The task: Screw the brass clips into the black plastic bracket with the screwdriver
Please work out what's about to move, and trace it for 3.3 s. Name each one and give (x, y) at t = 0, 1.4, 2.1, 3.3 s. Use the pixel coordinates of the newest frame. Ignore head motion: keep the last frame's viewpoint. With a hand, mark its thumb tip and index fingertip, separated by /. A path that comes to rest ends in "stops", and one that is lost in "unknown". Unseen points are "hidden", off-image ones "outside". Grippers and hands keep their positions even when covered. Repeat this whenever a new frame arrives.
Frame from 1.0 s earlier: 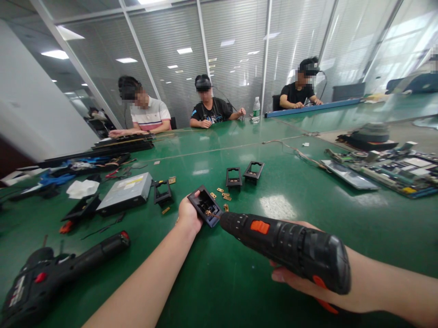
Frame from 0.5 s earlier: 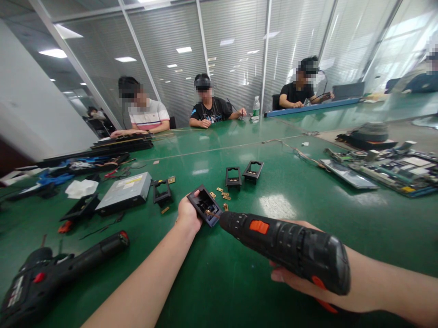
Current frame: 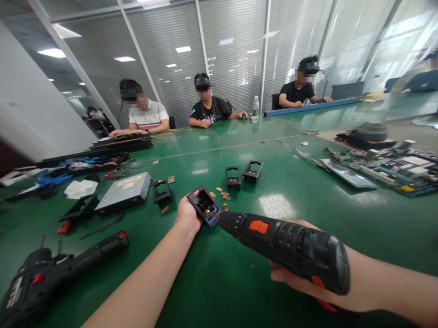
right hand: (278, 275)/(266, 257) (279, 274)/(254, 213) (276, 287)/(253, 215) (275, 284)/(251, 219)

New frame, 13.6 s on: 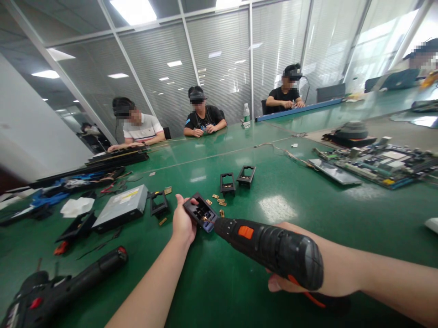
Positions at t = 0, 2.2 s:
black and orange cordless screwdriver: (268, 248) (270, 267)
right hand: (278, 298)/(277, 271) (255, 296)/(241, 288)

